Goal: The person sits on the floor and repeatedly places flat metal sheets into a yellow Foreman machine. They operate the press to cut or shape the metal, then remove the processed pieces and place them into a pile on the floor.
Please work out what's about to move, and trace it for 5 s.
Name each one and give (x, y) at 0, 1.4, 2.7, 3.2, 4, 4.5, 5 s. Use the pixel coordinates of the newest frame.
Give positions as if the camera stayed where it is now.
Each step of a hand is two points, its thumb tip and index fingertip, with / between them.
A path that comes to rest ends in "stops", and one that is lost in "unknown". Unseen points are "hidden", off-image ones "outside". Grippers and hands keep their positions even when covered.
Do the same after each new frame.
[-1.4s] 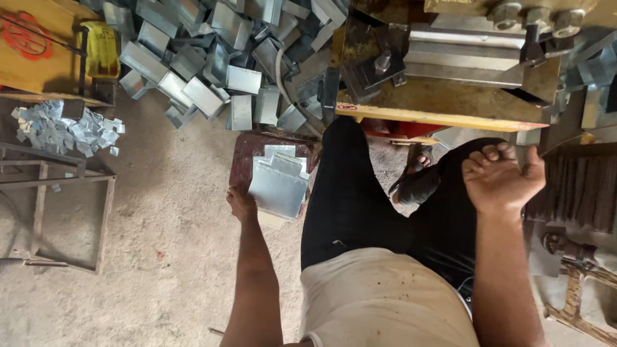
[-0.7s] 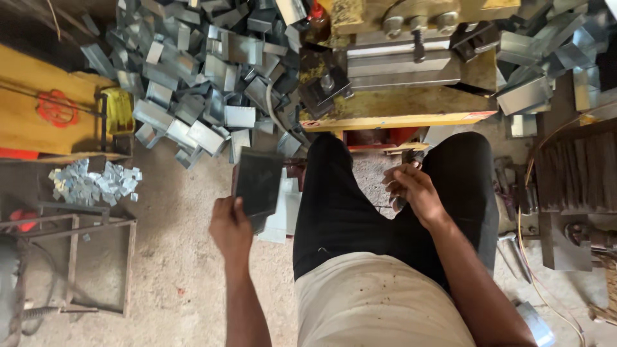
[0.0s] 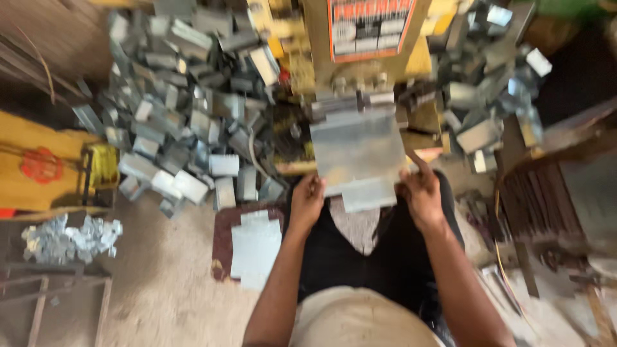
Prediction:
notched galvanized metal sheet: (359, 154) (385, 149) (362, 149) (372, 131) (358, 144) (364, 140) (363, 133)
left hand: (325, 179)/(328, 178) (315, 181)/(346, 171) (318, 178)/(331, 180) (302, 174)/(330, 171) (333, 176)/(337, 170) (337, 189)/(345, 185) (361, 146)/(369, 161)
right hand: (402, 174)/(407, 156) (427, 148)/(423, 149) (423, 162)/(406, 156) (435, 150)/(410, 149) (380, 176)/(376, 176) (384, 173)/(381, 174) (411, 170)/(395, 170)

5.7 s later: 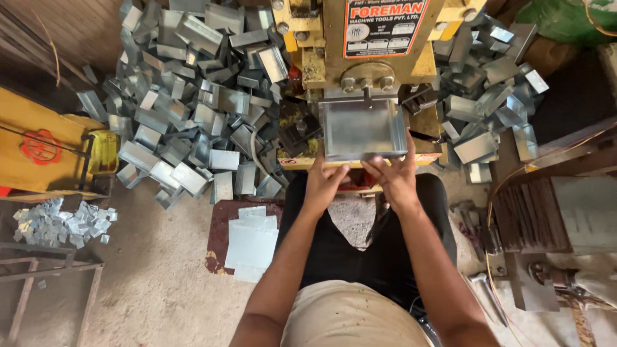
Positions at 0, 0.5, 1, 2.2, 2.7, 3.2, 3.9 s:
notched galvanized metal sheet: (363, 129) (360, 123) (363, 123) (488, 154) hidden hidden hidden
notched galvanized metal sheet: (252, 245) (252, 245) (252, 245) (252, 245) (250, 249) (257, 247) (253, 200)
left hand: (340, 162)/(337, 152) (326, 153)/(323, 140) (329, 151)/(319, 140) (291, 218)/(289, 210) (249, 262)/(215, 262) (246, 255)/(212, 244) (242, 216)/(238, 227)
right hand: (383, 156)/(406, 131) (380, 152)/(398, 124) (383, 149)/(400, 127) (501, 186)/(489, 170) unknown

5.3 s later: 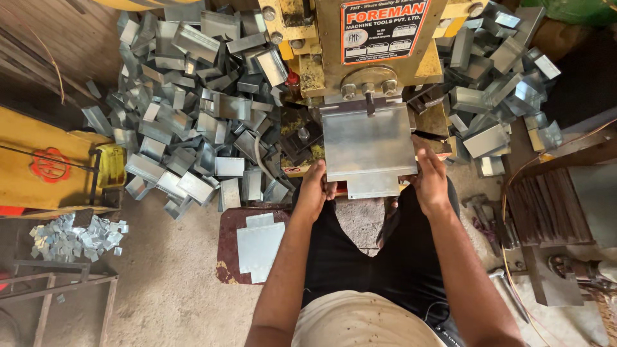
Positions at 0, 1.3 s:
right hand: (422, 151)/(414, 140) (428, 165)/(427, 158)

